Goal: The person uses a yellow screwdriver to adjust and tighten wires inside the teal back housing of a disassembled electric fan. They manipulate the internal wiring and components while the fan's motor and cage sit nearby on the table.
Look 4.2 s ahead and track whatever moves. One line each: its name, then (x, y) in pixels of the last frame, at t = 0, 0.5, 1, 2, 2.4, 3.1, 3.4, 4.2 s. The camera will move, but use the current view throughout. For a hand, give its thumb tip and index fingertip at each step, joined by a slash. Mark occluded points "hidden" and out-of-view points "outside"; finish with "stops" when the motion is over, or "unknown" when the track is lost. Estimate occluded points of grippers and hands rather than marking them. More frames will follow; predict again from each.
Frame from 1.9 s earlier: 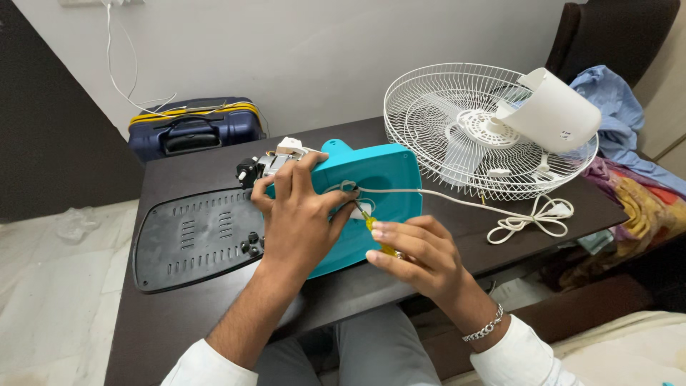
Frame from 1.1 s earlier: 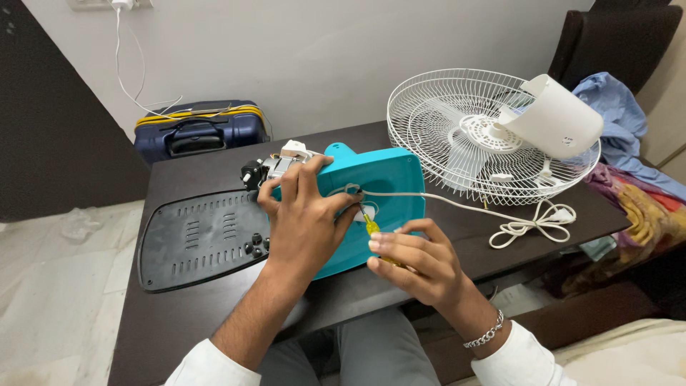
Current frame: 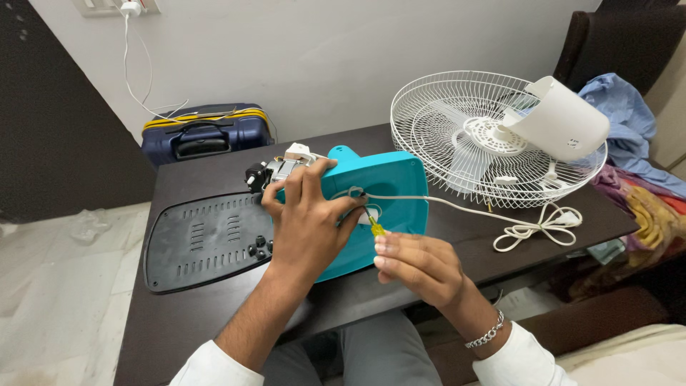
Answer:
right hand: (374, 269)/(379, 255) (366, 277)/(375, 263) (374, 269)/(379, 254) (373, 262)/(368, 261) (373, 263)/(374, 247) (369, 268)/(377, 260) (376, 267)/(379, 259) (378, 256)/(388, 241)

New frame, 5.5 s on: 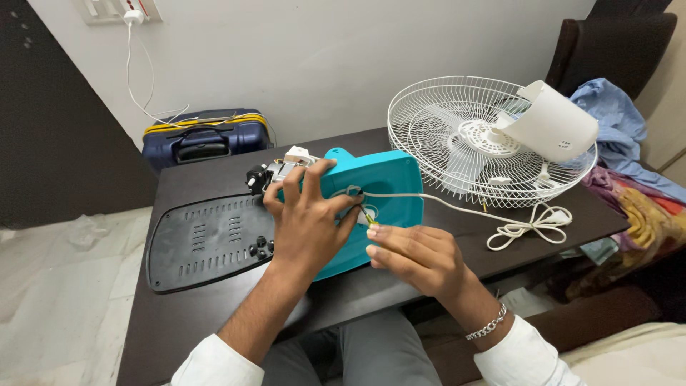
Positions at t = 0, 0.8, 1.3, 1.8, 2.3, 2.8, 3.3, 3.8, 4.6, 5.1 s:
right hand: (369, 258)/(372, 246) (378, 250)/(372, 248) (381, 254)/(382, 250) (370, 247)/(371, 252) (371, 255)/(377, 256) (379, 244)/(378, 243) (371, 250)/(382, 247) (375, 258)/(377, 255) (363, 255)/(379, 250) (375, 234)/(387, 223)

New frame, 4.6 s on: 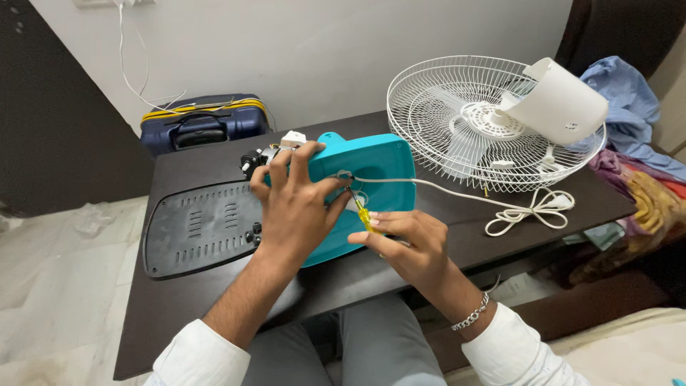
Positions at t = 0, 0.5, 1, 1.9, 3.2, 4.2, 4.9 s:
yellow screwdriver: (367, 220) (372, 210) (368, 219) (367, 230) (364, 222) (361, 203) (350, 207)
right hand: (352, 241)/(366, 236) (363, 220)/(376, 209) (356, 242)/(361, 219) (369, 250)/(354, 244) (360, 243)/(366, 226) (385, 227)/(372, 219) (359, 234)/(351, 227)

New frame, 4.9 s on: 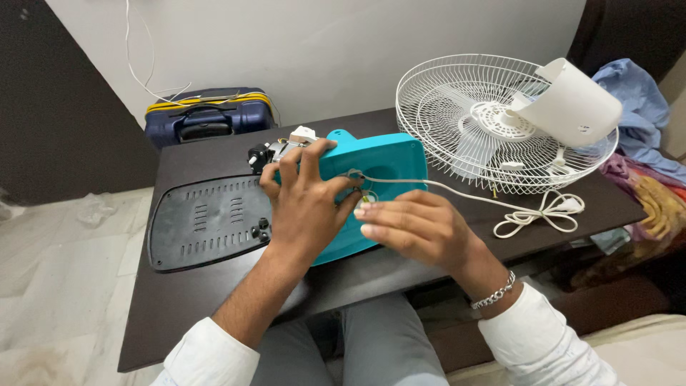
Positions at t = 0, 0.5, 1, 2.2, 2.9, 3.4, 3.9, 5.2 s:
yellow screwdriver: (367, 205) (377, 207) (381, 208) (372, 211) (370, 217) (366, 216) (430, 226) (385, 254)
left hand: (360, 197)/(352, 188) (361, 195)/(351, 186) (361, 196)/(355, 189) (361, 192)/(352, 188) (361, 192)/(353, 185) (362, 192)/(351, 187) (360, 201)/(351, 186) (154, 247)/(149, 243)
right hand: (374, 232)/(367, 226) (386, 233)/(381, 230) (385, 232)/(378, 230) (360, 233)/(383, 226) (374, 247)/(365, 248) (367, 245)/(365, 243) (423, 241)/(447, 222) (371, 257)/(382, 247)

